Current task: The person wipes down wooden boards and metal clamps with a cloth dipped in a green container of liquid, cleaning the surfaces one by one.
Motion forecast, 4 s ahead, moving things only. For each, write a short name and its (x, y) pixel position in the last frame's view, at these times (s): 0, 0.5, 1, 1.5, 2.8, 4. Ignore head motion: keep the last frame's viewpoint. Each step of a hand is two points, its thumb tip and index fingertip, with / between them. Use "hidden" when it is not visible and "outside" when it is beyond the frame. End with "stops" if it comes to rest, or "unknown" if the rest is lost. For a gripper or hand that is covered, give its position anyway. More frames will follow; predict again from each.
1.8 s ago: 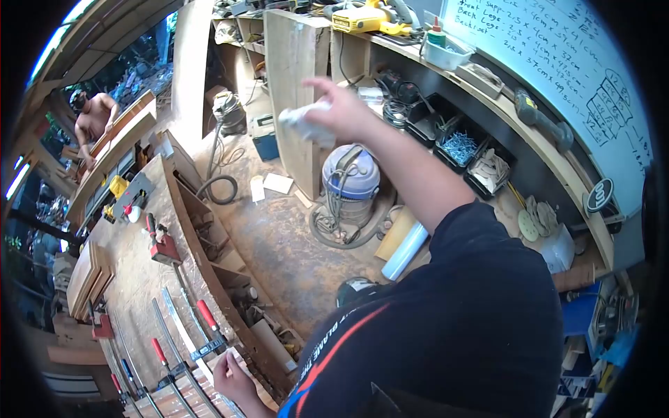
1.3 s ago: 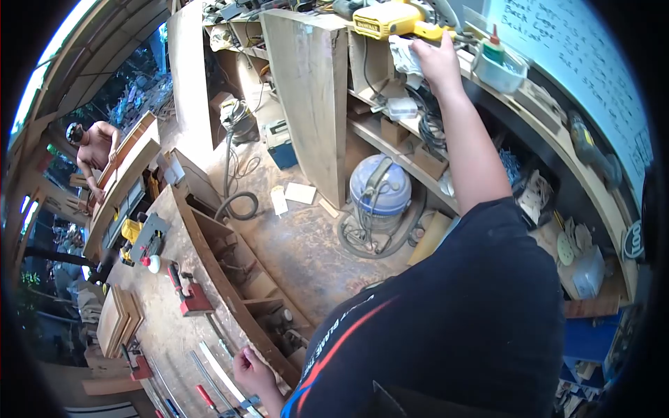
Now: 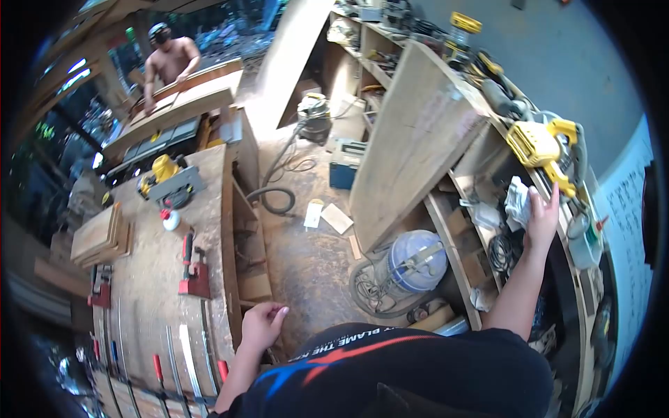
white cleaning cloth: (517, 203) (499, 188) (476, 187) (438, 166) (344, 282) (342, 255)
left hand: (286, 311)/(281, 309) (281, 323)/(276, 321) (280, 332)/(275, 329) (269, 346)/(265, 344) (243, 352)/(238, 345) (297, 349)/(287, 338)
right hand: (534, 192)/(553, 182) (514, 177)/(537, 162) (488, 177)/(503, 148) (443, 142)/(458, 142) (335, 268)/(332, 272) (345, 256)/(360, 199)

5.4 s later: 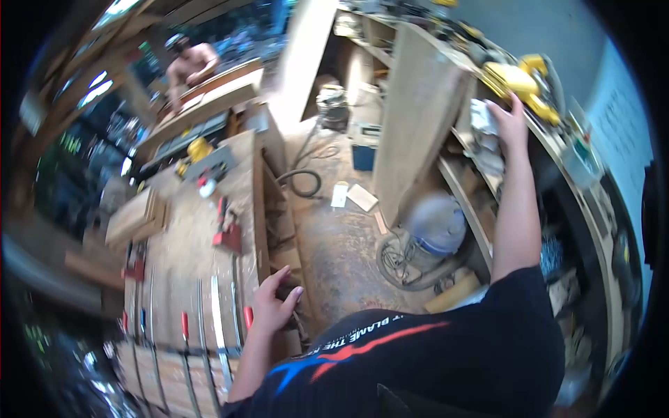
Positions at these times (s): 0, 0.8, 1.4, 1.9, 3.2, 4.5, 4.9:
white cleaning cloth: (482, 120) (457, 147) (421, 329) (384, 369) outside (237, 379) outside
left hand: (300, 291)/(286, 270) (266, 393)/(247, 379) (329, 406)/(309, 393) outside outside stops
right hand: (488, 103)/(511, 94) (456, 126)/(481, 91) (411, 318)/(411, 320) (382, 369)/(384, 365) outside (239, 385)/(241, 381) outside

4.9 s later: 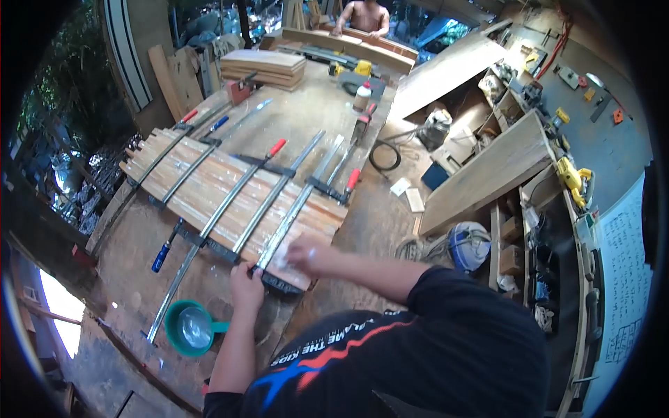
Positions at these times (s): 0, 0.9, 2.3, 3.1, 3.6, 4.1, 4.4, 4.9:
white cleaning cloth: (284, 254) (302, 211) (307, 211) (294, 284) (283, 278) (292, 240) (313, 234) (305, 222)
right hand: (297, 260)/(292, 257) (304, 215)/(307, 217) (315, 213)/(308, 212) (301, 283)/(291, 277) (293, 275)/(284, 273) (300, 233)/(289, 235) (318, 226)/(309, 227) (311, 216)/(304, 215)

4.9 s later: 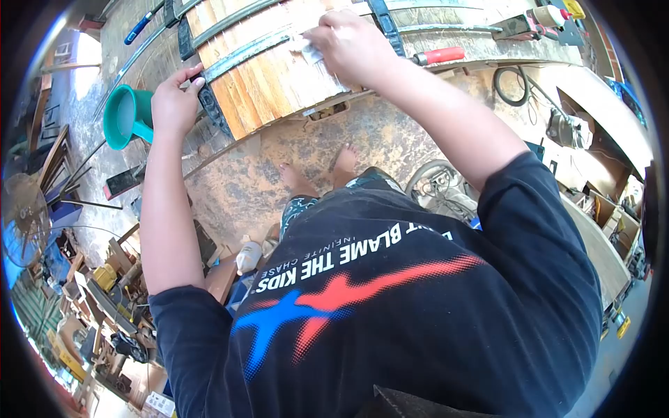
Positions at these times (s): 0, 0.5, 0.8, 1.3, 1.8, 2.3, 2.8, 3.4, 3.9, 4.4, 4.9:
white cleaning cloth: (307, 49) (347, 88) (303, 5) (285, 6) (198, 61) (210, 49) outside (309, 8) outside outside (304, 10)
left hand: (201, 79)/(197, 66) (202, 81)/(200, 68) (202, 82)/(197, 66) (198, 84)/(192, 66) (201, 82)/(195, 74) (198, 83)/(190, 81) (199, 81)/(192, 80) (197, 84)/(189, 82) (200, 84)/(193, 74) (197, 84)/(186, 78) (201, 83)/(191, 80)
right hand: (324, 48)/(315, 40) (353, 67)/(335, 60) (316, 10)/(305, 4) (302, 3)/(295, 0) (208, 61)/(208, 59) (231, 46)/(223, 44) outside (309, 0)/outside (295, 3)/outside (311, 2)/(309, 1) (306, 14)/(299, 6)

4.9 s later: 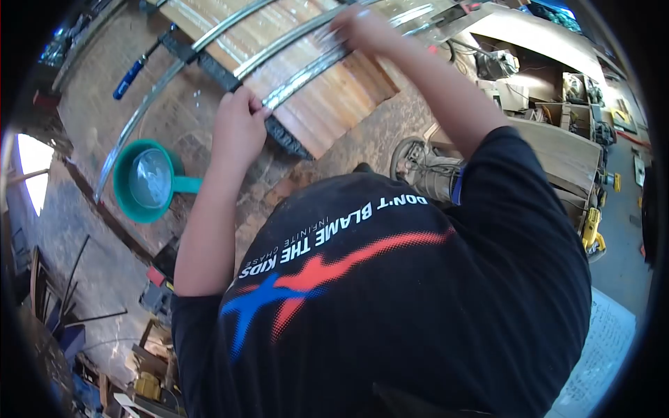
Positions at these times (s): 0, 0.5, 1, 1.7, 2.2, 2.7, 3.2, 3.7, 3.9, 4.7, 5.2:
white cleaning cloth: (332, 37) (318, 45) (330, 42) (340, 37) (280, 73) (248, 89) (313, 56) (355, 25) (325, 52) (275, 100) (341, 61)
left hand: (264, 111)/(252, 110) (262, 111)/(253, 111) (260, 112)/(249, 112) (252, 116)/(237, 125) (253, 115)/(245, 124) (252, 117)/(243, 131) (254, 115)/(244, 127) (251, 118)/(243, 128) (253, 117)/(244, 128) (244, 176)/(223, 159) (274, 202)/(262, 190)
right hand: (336, 40)/(325, 34) (323, 46)/(317, 42) (335, 38)/(325, 38) (343, 32)/(331, 32) (296, 61)/(287, 62) (267, 81)/(260, 78) (318, 50)/(311, 52) (360, 23)/(348, 23) (331, 44)/(322, 46) (298, 98)/(296, 95) (347, 61)/(343, 60)

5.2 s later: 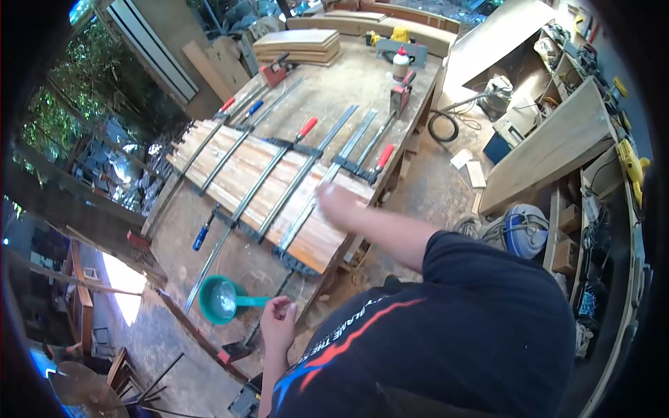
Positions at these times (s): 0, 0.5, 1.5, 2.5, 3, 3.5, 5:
white cleaning cloth: (320, 201) (328, 198) (296, 227) (239, 267) (213, 302) hidden hidden
left hand: (293, 305)/(285, 298) (311, 284)/(302, 280) (208, 320)/(205, 316) (204, 320)/(197, 314) (202, 315)/(196, 310) (198, 309)/(195, 306) (193, 316)/(191, 311)
right hand: (322, 200)/(322, 199) (330, 188)/(326, 187) (297, 221)/(303, 215) (244, 273)/(249, 270) (235, 310)/(231, 307) (219, 307)/(223, 304) (201, 309)/(211, 303)

